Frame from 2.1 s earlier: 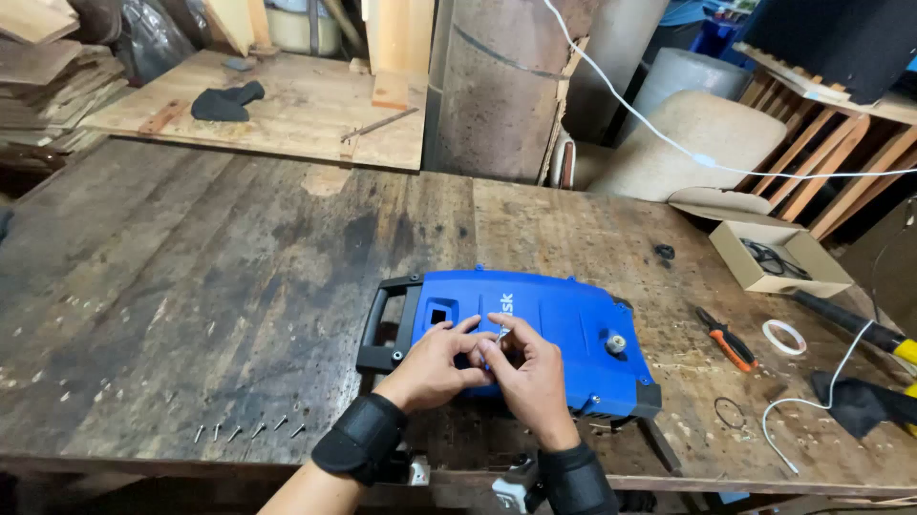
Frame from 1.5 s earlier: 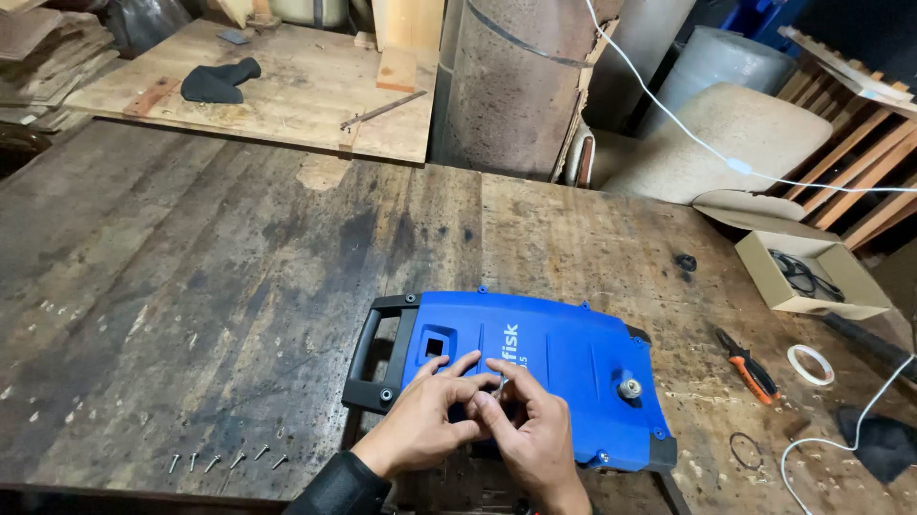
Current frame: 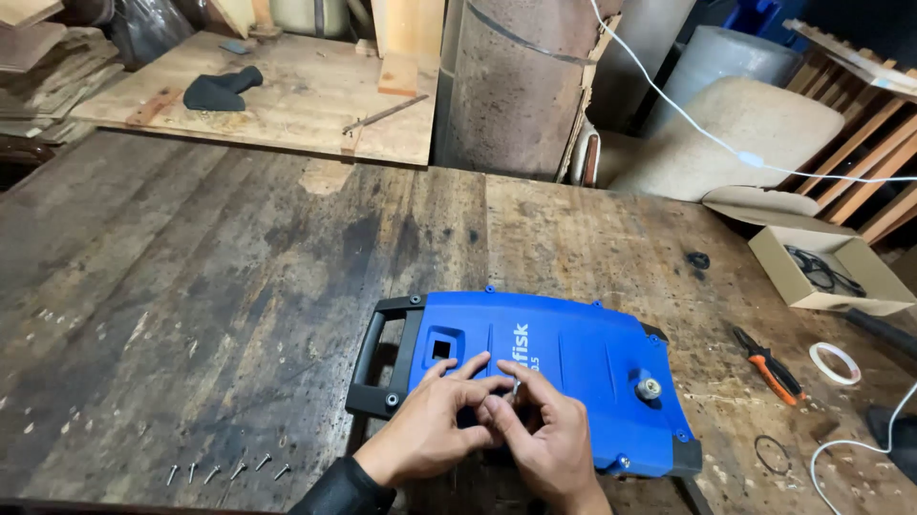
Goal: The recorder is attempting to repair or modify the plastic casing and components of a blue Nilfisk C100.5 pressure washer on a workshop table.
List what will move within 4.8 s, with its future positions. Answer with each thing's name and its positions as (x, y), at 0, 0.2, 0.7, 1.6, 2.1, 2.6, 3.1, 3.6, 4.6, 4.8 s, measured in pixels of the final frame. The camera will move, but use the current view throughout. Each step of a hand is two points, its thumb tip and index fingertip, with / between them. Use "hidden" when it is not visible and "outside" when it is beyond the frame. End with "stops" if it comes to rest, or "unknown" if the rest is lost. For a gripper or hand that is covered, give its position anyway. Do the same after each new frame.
metal hex key: (513, 391) (520, 394) (517, 392) (521, 408) (515, 402) (513, 403) (514, 391) (511, 397) (487, 411) (489, 420)
left hand: (498, 437)/(494, 419) (501, 443)/(513, 400) (501, 440)/(498, 422) (505, 452)/(499, 433) (494, 445)/(513, 407) (502, 421)/(505, 420) (491, 448)/(486, 424) (470, 441)/(472, 407) (493, 441)/(500, 434) (494, 446)/(492, 436)
right hand: (495, 396)/(500, 362) (501, 404)/(504, 369) (497, 403)/(502, 368) (500, 418)/(505, 392) (498, 415)/(501, 396) (496, 416)/(500, 393) (496, 411)/(495, 400) (501, 409)/(504, 408) (493, 427)/(495, 418) (508, 432)/(495, 420)

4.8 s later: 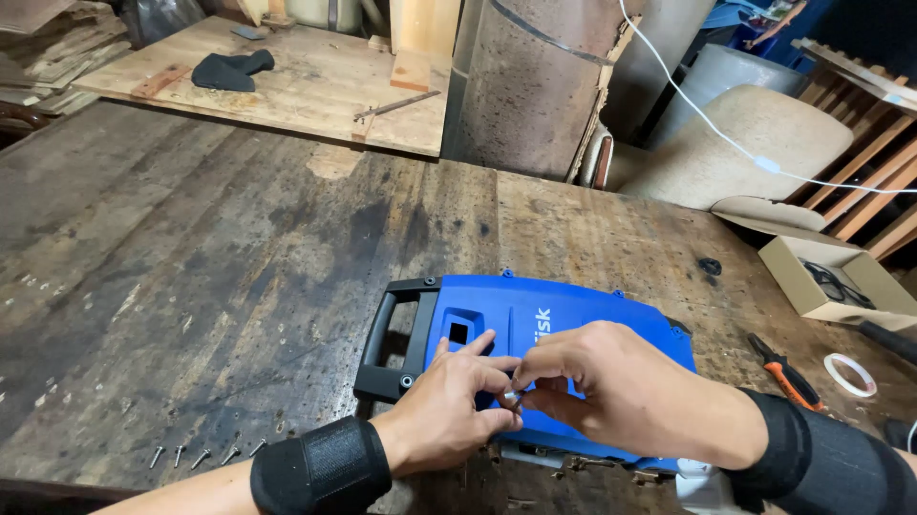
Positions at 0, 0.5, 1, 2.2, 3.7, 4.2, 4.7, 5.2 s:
metal hex key: (512, 396) (508, 404) (531, 384) (525, 392) (586, 382) (629, 392) (676, 414) (707, 422)
left hand: (511, 429)/(507, 419) (512, 431)/(507, 412) (518, 424)/(519, 409) (500, 431)/(501, 415) (198, 391)/(203, 386) (183, 414)/(184, 400) (246, 375)/(243, 349) (671, 434)/(691, 398)
right hand: (533, 409)/(518, 397) (530, 427)/(509, 405) (542, 401)/(525, 392) (543, 409)/(532, 392) (614, 375)/(615, 362) (658, 392)/(654, 380) (709, 407)/(712, 397) (736, 424)/(730, 404)

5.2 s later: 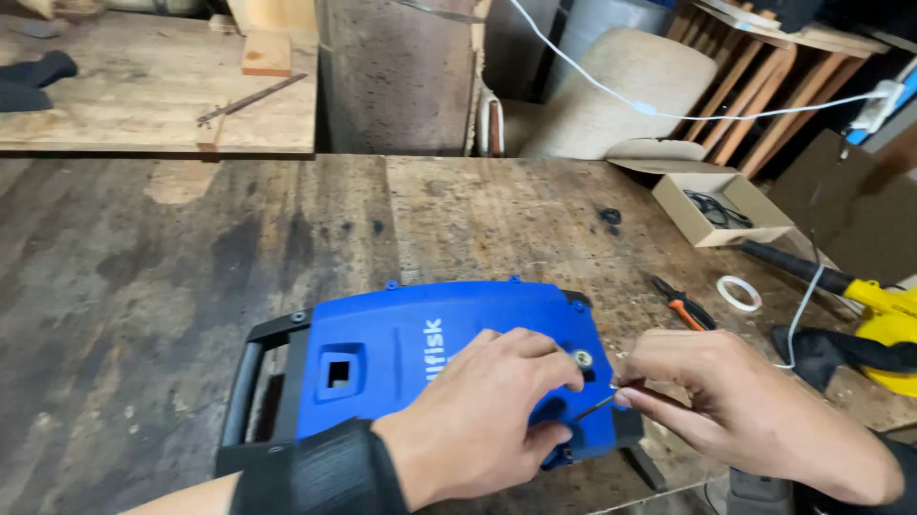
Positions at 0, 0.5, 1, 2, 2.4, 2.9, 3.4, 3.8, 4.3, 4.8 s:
metal hex key: (598, 406) (596, 411) (567, 427) (573, 442) (564, 437) (562, 424) (567, 422) (576, 431) (577, 429) (582, 420)
left hand: (558, 442)/(572, 397) (570, 449)/(572, 417) (571, 436)/(566, 423) (564, 440)/(554, 427) (563, 439)/(561, 424) (575, 435)/(575, 411) (574, 434)/(562, 422) (564, 442)/(558, 431) (552, 453)/(559, 443) (565, 450)/(558, 433)
right hand: (623, 403)/(616, 381) (612, 418)/(602, 404) (592, 439)/(594, 420) (585, 467)/(585, 445) (574, 453)/(576, 430) (576, 438)/(574, 414) (583, 438)/(576, 413) (590, 449)/(573, 421) (595, 453)/(588, 424) (590, 444)/(606, 429)

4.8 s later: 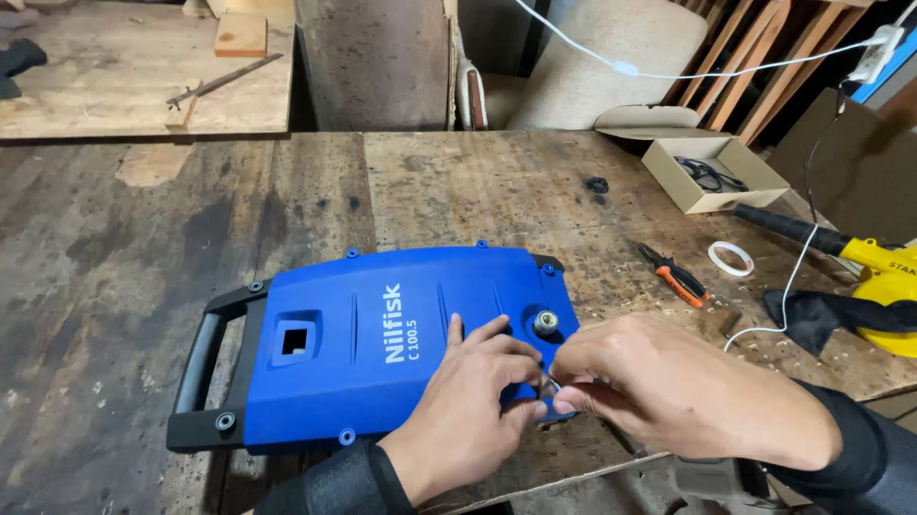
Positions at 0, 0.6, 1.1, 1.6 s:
metal hex key: (552, 385) (547, 453) hidden hidden
left hand: (540, 417)/(534, 401) (530, 420)/(531, 395) (520, 414)/(529, 393) (532, 448)/(538, 411)
right hand: (558, 408)/(576, 394) (584, 424)/(566, 413) (608, 422)/(579, 400) outside/(701, 498)

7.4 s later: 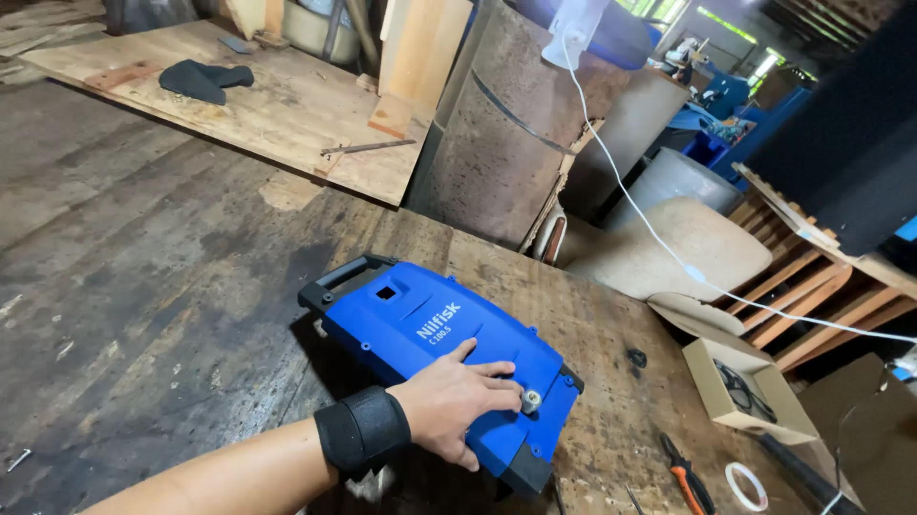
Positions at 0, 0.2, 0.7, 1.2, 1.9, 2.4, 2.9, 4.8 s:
blue Nilfisk pressure washer: (437, 352) (428, 344) (412, 344) (383, 318) (371, 294) (370, 310) (366, 309) hidden
metal hex key: hidden hidden (522, 367) (492, 334) (491, 372) (494, 377) (474, 359) hidden
left hand: (469, 467)/(518, 411) (466, 459)/(513, 402) (479, 439)/(504, 392) (454, 414)/(483, 347) (440, 399)/(466, 334) (448, 401)/(471, 333) (426, 406)/(458, 347) unknown
right hand: (647, 494)/(644, 485) (593, 460)/(590, 452) (539, 382)/(536, 378) (507, 348)/(504, 343) (502, 374)/(496, 363) (507, 379)/(502, 370) (482, 356)/(480, 349) (502, 373)/(486, 367)

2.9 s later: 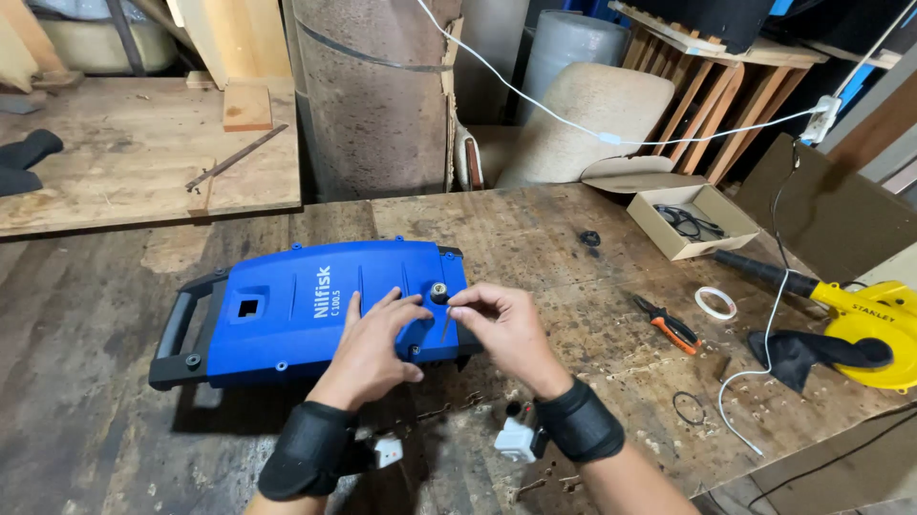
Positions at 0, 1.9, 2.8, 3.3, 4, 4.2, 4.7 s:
metal hex key: (447, 320) hidden (409, 325) (406, 327) (412, 322) (413, 319) (417, 315)
right hand: (454, 314)/(450, 308) (482, 321)/(464, 322) (412, 315)/(403, 302) (426, 324)/(396, 303) (421, 325)/(407, 307) (418, 322)/(405, 302) (428, 314)/(419, 294)

